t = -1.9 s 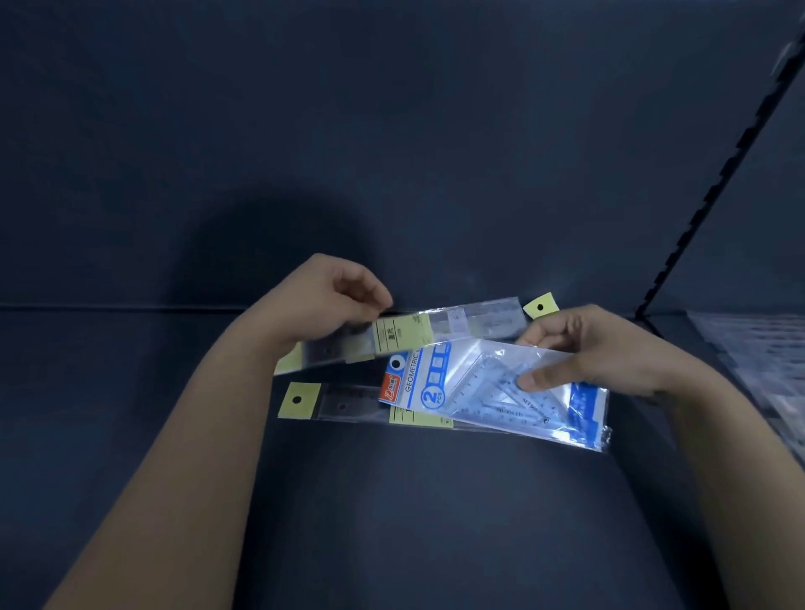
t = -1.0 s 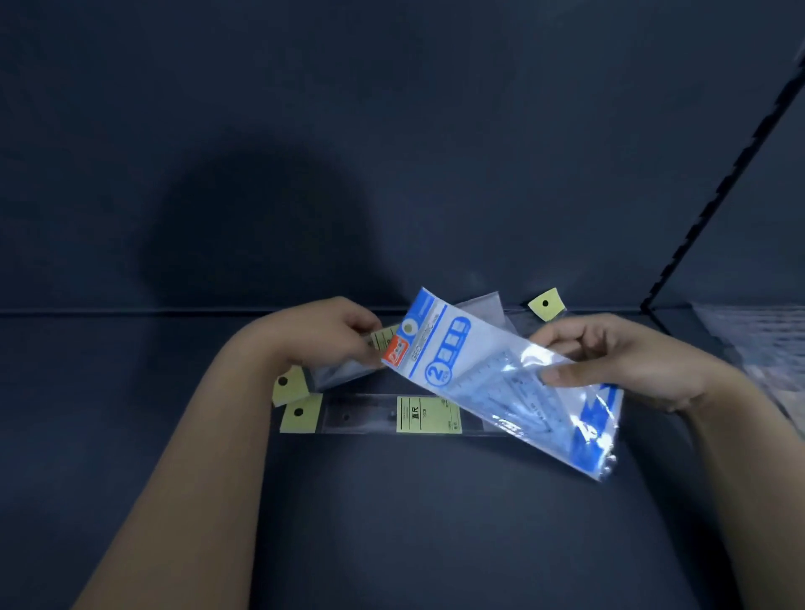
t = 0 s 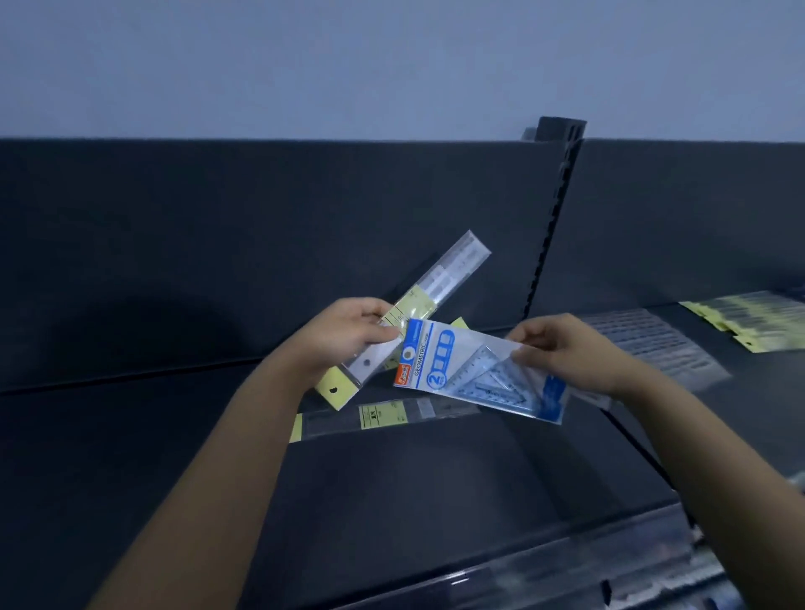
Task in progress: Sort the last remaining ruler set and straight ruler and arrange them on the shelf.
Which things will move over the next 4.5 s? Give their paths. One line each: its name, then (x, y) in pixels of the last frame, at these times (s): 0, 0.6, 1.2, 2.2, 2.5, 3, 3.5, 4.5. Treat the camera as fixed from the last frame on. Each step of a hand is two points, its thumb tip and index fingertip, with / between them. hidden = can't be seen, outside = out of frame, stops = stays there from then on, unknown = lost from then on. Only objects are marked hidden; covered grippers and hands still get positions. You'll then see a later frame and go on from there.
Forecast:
blue triangle ruler set pack: (481, 370) (573, 395) outside outside outside outside outside outside
straight ruler with yellow label: (407, 313) (503, 299) outside outside (799, 344) outside stops
left hand: (396, 333)/(406, 329) (490, 300)/(499, 301) (802, 359)/(798, 354) outside (802, 332)/(799, 328) outside outside outside
right hand: (514, 354)/(506, 359) (604, 374)/(604, 383) outside outside outside outside outside outside

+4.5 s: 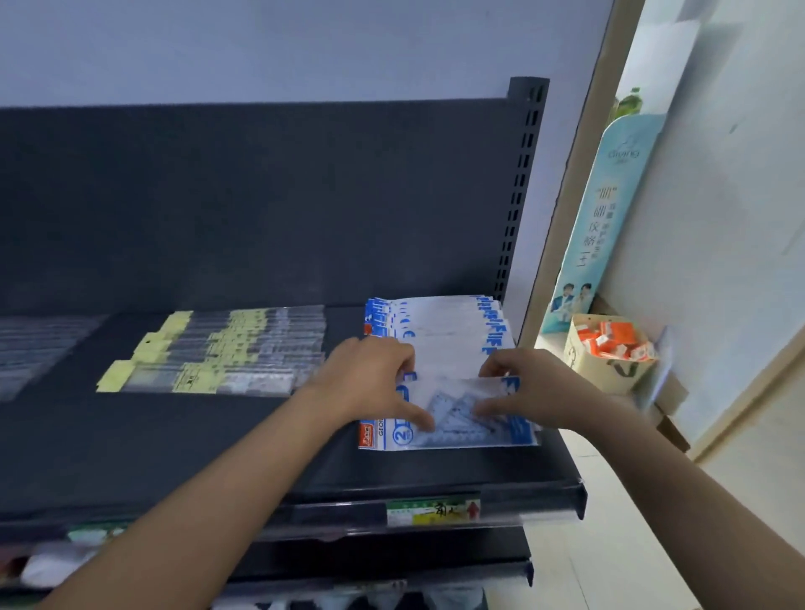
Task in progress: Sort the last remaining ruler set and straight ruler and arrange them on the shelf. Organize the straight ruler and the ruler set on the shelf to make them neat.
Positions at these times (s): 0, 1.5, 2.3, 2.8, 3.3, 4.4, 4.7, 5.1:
blue triangle ruler set pack: (448, 415) (455, 386) hidden hidden hidden hidden hidden hidden
left hand: (438, 417)/(404, 373) (321, 407)/(275, 358) outside outside outside outside outside outside
right hand: (469, 404)/(478, 383) (362, 400)/(367, 344) outside outside outside outside outside outside

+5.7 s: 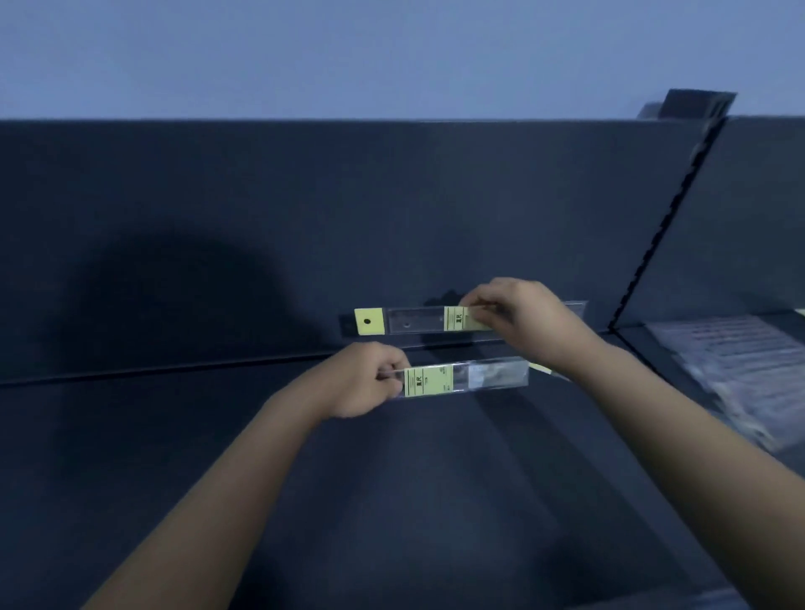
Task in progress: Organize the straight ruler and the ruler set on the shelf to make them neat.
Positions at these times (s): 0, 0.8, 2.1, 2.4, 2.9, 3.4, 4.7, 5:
straight ruler with yellow label: (428, 380) outside outside outside outside hidden hidden hidden
straight ruler with yellow label: (465, 318) outside outside outside outside outside hidden hidden
straight ruler with yellow label: (542, 370) (542, 370) (542, 370) (542, 370) (542, 370) (542, 370) (531, 372) (527, 386)
left hand: (398, 385)/(409, 388) (787, 383)/outside outside outside outside outside (662, 481)/(594, 442) (590, 407)/(541, 372)
right hand: (474, 308)/(460, 306) outside outside outside outside outside (705, 429)/(689, 404) (635, 378)/(650, 385)

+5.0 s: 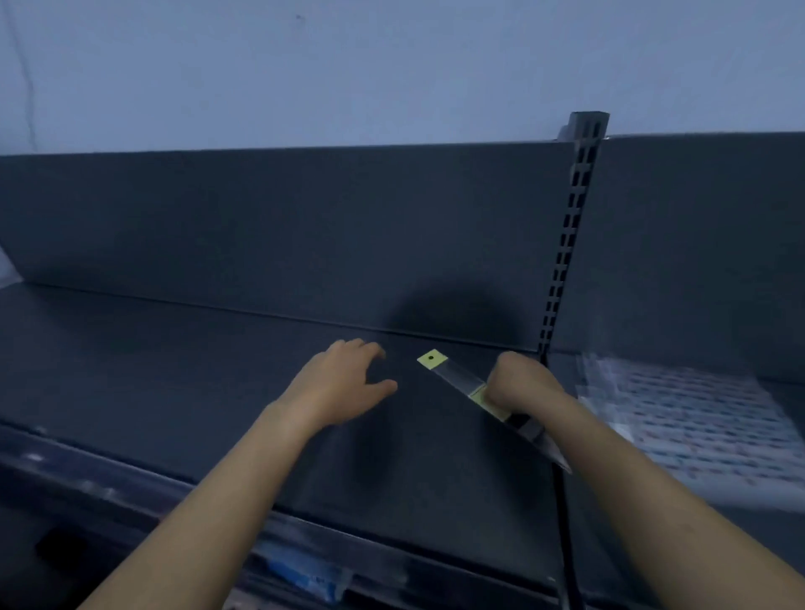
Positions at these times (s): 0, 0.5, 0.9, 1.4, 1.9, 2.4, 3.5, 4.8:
straight ruler with yellow label: (492, 402) (427, 398) (384, 407) (370, 389) (457, 391) (744, 552) outside outside
left hand: (397, 380)/(385, 349) (392, 401)/(403, 380) (352, 405)/(361, 391) (354, 396)/(356, 388) (436, 378)/(428, 384) (686, 496)/(676, 503) outside outside
right hand: (503, 387)/(503, 394) (417, 389)/(430, 380) (421, 414)/(428, 408) (416, 419)/(415, 409) (523, 424)/(521, 425) outside outside outside

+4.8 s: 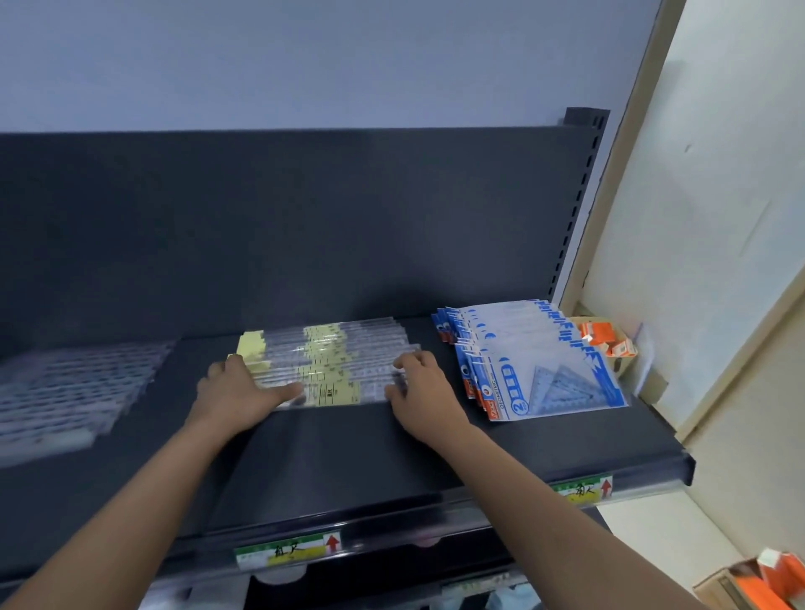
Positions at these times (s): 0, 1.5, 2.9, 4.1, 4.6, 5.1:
straight ruler with yellow label: (332, 394) (192, 411) hidden hidden hidden hidden
stack of clear rulers: (69, 396) (63, 407) (121, 375) (99, 383) (114, 361) (114, 359)
left hand: (303, 385)/(238, 361) outside (21, 403)/(55, 354) outside/(19, 367) (24, 382)/(27, 350) (34, 374)/(29, 348)
right hand: (388, 387)/(393, 366) outside/(69, 373) (76, 398)/(137, 339) (51, 415)/(107, 365) (93, 376)/(111, 332) (114, 344)/(99, 324)

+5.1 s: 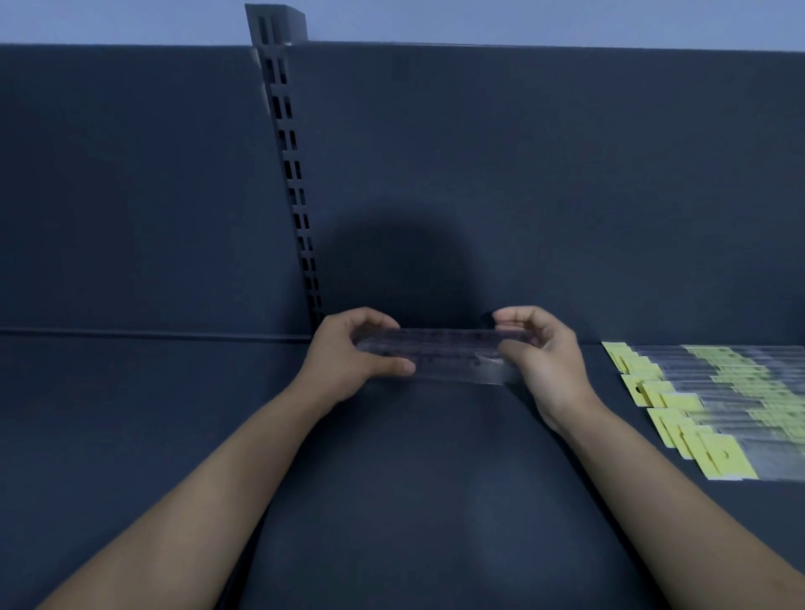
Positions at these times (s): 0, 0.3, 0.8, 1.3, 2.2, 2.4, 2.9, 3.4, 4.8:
left hand: (416, 371)/(398, 335) (388, 378)/(378, 328) (427, 373)/(411, 330) (360, 364)/(363, 344) (348, 363)/(347, 331) (365, 352)/(351, 315) (374, 371)/(363, 321) (384, 372)/(381, 333) (421, 379)/(407, 322)
right hand: (497, 343)/(494, 317) (497, 323)/(493, 329) (502, 317)/(491, 320) (483, 383)/(484, 348) (502, 373)/(497, 317) (496, 366)/(502, 313) (481, 374)/(481, 314) (482, 373)/(468, 332) (438, 397)/(461, 320)

